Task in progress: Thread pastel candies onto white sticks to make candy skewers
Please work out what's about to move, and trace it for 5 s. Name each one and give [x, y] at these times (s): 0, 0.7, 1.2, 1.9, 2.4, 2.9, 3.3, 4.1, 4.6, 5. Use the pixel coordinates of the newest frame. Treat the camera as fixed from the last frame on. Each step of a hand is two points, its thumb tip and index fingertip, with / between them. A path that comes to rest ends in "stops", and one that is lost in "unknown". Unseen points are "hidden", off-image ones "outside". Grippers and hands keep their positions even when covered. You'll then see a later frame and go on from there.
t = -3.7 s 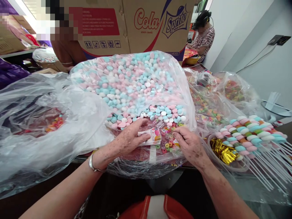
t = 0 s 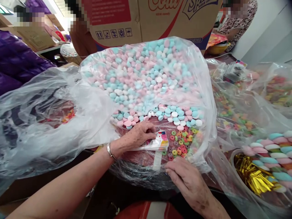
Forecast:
clear printed candy wrapper: hidden [152, 136] [163, 154] [171, 166] [178, 164] [191, 159] [176, 157] [163, 157] [163, 159] [161, 160]
pastel candy skewer with white ends: hidden hidden hidden hidden hidden outside outside [239, 160] [230, 172] [221, 167]
left hand: [156, 135]/[156, 137] [156, 129]/[155, 133] [179, 140]/[181, 141] [186, 160]/[182, 159] [195, 155]/[188, 159] [209, 155]/[197, 156] [191, 151]/[185, 153] [178, 154]/[175, 153] [178, 157]/[173, 155] [174, 157]/[171, 158]
right hand: [171, 170]/[166, 172] [164, 153]/[157, 143] [190, 145]/[186, 138] [202, 152]/[210, 169] [210, 159]/[216, 177] outside outside outside/[284, 179] [283, 198]/[274, 187] [264, 190]/[251, 180]

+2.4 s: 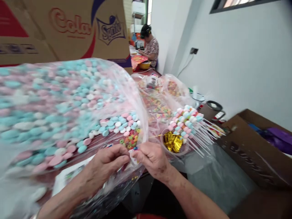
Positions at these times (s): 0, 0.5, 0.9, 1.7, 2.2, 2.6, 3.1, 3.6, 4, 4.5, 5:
clear printed candy wrapper: [116, 173] [131, 160] [117, 167] [105, 177] [106, 179] [105, 181] [104, 178] [105, 178] [106, 178] [106, 180] [106, 181]
pastel candy skewer with white ends: hidden [197, 120] [189, 123] [157, 142] [156, 153] [153, 153] [155, 152] [156, 153] [155, 153] [155, 155] [153, 161]
left hand: [131, 156]/[129, 162] [141, 149]/[137, 155] [128, 154]/[126, 158] [119, 163]/[118, 164] [120, 166]/[117, 167] [119, 169]/[117, 171] [114, 164]/[113, 172] [115, 167]/[113, 168] [116, 167]/[115, 169] [114, 169]/[113, 171] [116, 168]/[114, 172]
right hand: [135, 153]/[147, 163] [203, 126]/[202, 122] [203, 132]/[199, 127] [177, 144]/[171, 141] [177, 151]/[170, 148] [172, 152]/[166, 151] [176, 153]/[169, 150] [176, 153]/[169, 150] [174, 153]/[167, 151] [175, 154]/[168, 152] [173, 156]/[166, 155]

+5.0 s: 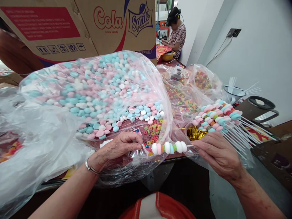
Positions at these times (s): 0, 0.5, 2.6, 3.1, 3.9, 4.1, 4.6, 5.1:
clear printed candy wrapper: [135, 155] [135, 156] [132, 172] [131, 170] [139, 177] [144, 175] [148, 169] [153, 158]
pastel candy skewer with white ends: [177, 147] [173, 149] [158, 158] [158, 156] [151, 167] [148, 171] [151, 166] [154, 153]
left hand: [143, 147]/[140, 150] [143, 145]/[140, 148] [149, 178]/[147, 171] [147, 171]/[144, 162] [161, 183]/[160, 170] [166, 171]/[163, 166] [161, 144]/[159, 155] [159, 140]/[156, 145]
right hand: [199, 146]/[192, 144] [194, 147]/[188, 145] [176, 152]/[174, 154] [178, 148]/[176, 155] [165, 160]/[167, 163] [163, 157]/[164, 158] [164, 142]/[158, 142] [159, 145]/[157, 146]

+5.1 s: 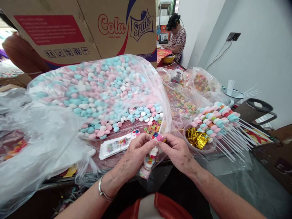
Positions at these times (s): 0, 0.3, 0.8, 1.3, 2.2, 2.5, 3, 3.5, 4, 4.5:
clear printed candy wrapper: [151, 157] [145, 168] [145, 163] [152, 158] [154, 157] [155, 158] [155, 158] [157, 156] [154, 152] [153, 158]
pastel candy skewer with white ends: [152, 153] [148, 163] [148, 160] [155, 157] [156, 155] [157, 156] [157, 156] [159, 152] [156, 148] [155, 153]
gold twist tie: hidden hidden hidden hidden hidden hidden [196, 127] [165, 140] [160, 138] [158, 145]
left hand: [157, 140]/[154, 145] [159, 154]/[159, 155] [159, 148]/[155, 162] [163, 160]/[160, 165] [162, 147]/[158, 154] [161, 148]/[158, 157] [162, 147]/[161, 155] [164, 141]/[161, 145] [162, 139]/[159, 143] [158, 156]/[158, 159]
right hand: [157, 144]/[155, 146] [157, 155]/[153, 144] [167, 148]/[160, 146] [165, 159]/[167, 166] [198, 131]/[195, 132] [198, 132]/[196, 134] [198, 126]/[193, 126] [168, 143]/[170, 152] [166, 148]/[159, 142] [162, 155]/[158, 155]

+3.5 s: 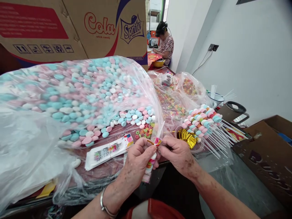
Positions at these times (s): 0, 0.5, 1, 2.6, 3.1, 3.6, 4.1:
gold twist tie: [158, 144] [153, 142] [151, 150] hidden hidden hidden hidden
left hand: [157, 145]/[154, 150] [155, 143]/[152, 148] [151, 161]/[152, 165] unknown
right hand: [161, 147]/[163, 156] [159, 152]/[152, 147] [155, 160]/[152, 160] [139, 159]/[137, 164] [136, 165]/[135, 172] [138, 160]/[132, 155] [138, 149]/[134, 139]

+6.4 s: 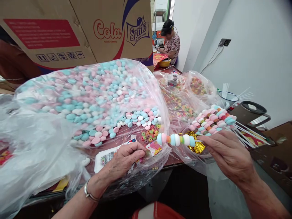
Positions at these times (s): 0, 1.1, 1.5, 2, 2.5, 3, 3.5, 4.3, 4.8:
clear printed candy wrapper: [139, 158] [138, 170] [137, 170] [134, 174] [141, 198] [135, 191] [132, 194] [140, 212] [136, 209]
pastel candy skewer with blue ends: [182, 140] [171, 160] [168, 159] [165, 158] [163, 171] [163, 170] [157, 179] [157, 192] [156, 180]
left hand: [145, 151]/[144, 157] [146, 159]/[144, 165] [145, 160]/[141, 164] [151, 176]/[146, 175] [166, 196]/[164, 186] [157, 199]/[156, 183] [161, 201]/[161, 178] [170, 206]/[168, 180] unknown
right hand: [206, 145]/[198, 139] [194, 154]/[185, 151] [191, 154]/[184, 153] [188, 155]/[181, 153] [182, 161]/[179, 165] [181, 161]/[180, 167] [176, 170]/[179, 178] [169, 183]/[169, 190] [174, 171]/[173, 178]

